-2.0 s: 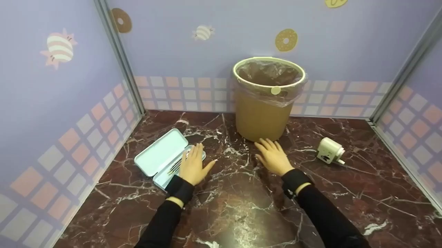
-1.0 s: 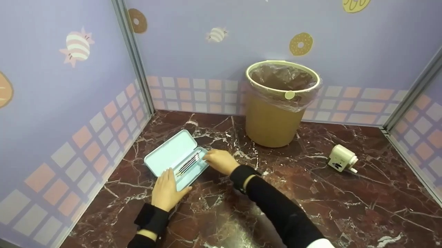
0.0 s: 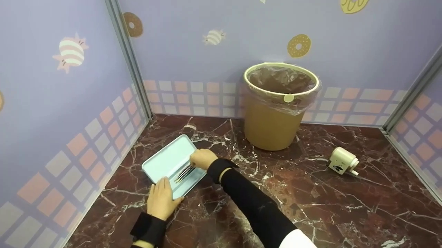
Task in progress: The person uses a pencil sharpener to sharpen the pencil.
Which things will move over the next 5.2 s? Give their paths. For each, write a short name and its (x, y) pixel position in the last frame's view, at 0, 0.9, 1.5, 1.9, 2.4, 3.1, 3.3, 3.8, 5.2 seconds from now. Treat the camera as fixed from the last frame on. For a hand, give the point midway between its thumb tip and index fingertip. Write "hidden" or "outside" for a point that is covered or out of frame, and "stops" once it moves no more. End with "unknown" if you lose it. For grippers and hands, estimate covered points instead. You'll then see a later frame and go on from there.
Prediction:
green pencil: (186, 174) (188, 175) (187, 175) (189, 174) (191, 169) (213, 161) (222, 158) (242, 158) (263, 158)
left hand: (173, 184) (173, 186) (173, 187) (173, 186) (173, 186) (176, 184) (188, 176) (224, 156) (257, 159)
right hand: (194, 163) (190, 162) (190, 163) (192, 163) (198, 160) (218, 158) (224, 158) (241, 157) (257, 165)

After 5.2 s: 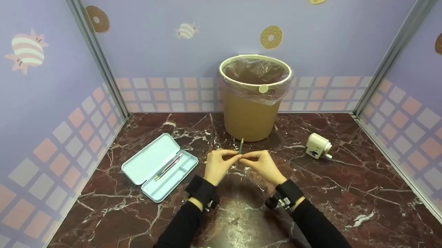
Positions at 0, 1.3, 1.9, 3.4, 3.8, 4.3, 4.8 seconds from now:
green pencil: (240, 149) (242, 162) (239, 170) (236, 171) (238, 169) (237, 171) (240, 173)
white hand-crank pencil sharpener: (318, 146) (318, 146) (317, 145) (282, 161) (265, 170) (259, 175) (257, 177)
left hand: (237, 151) (235, 162) (229, 168) (226, 170) (227, 168) (227, 170) (232, 172)
right hand: (237, 157) (293, 141) (316, 138) (282, 156) (265, 164) (258, 169) (256, 170)

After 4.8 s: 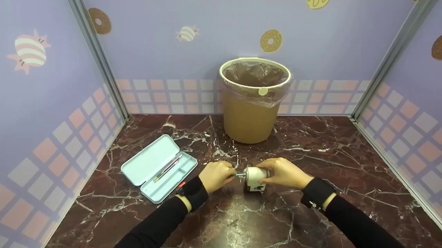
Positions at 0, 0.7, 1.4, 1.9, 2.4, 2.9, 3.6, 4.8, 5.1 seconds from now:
white hand-crank pencil sharpener: (256, 178) (256, 179) (259, 180) (256, 180) (256, 180) (255, 180) (253, 180) (248, 181) (249, 181)
left hand: (231, 174) (235, 174) (238, 174) (242, 175) (233, 175) (233, 175) (243, 174) (241, 182) (242, 183)
right hand: (255, 172) (256, 174) (260, 173) (257, 176) (257, 176) (257, 175) (253, 176) (247, 176) (256, 181)

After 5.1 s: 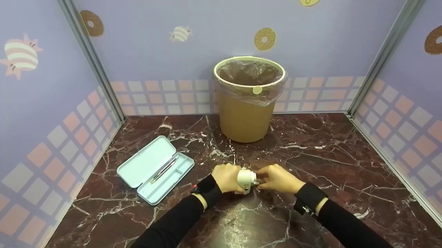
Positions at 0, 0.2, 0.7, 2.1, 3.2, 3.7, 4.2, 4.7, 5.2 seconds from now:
right hand: (253, 180) (253, 182) (253, 186) (257, 176) (254, 162) (254, 168) (254, 184) (256, 191) (257, 190)

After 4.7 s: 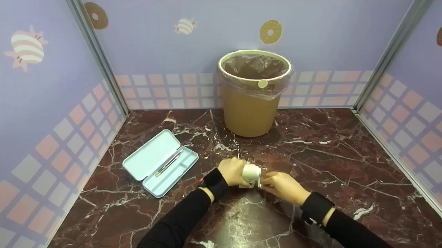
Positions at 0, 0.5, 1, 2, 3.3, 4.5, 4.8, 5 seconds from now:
right hand: (260, 185) (261, 184) (262, 177) (263, 167) (260, 176) (264, 181) (265, 171) (265, 168)

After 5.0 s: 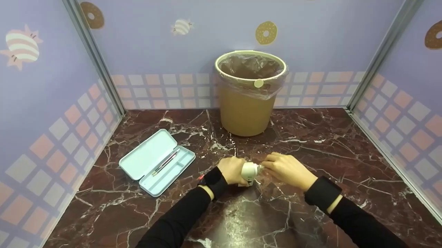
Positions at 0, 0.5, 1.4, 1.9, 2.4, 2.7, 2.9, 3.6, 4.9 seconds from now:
right hand: (261, 166) (261, 160) (255, 159) (257, 175) (257, 181) (258, 182) (258, 183) (262, 167) (257, 156)

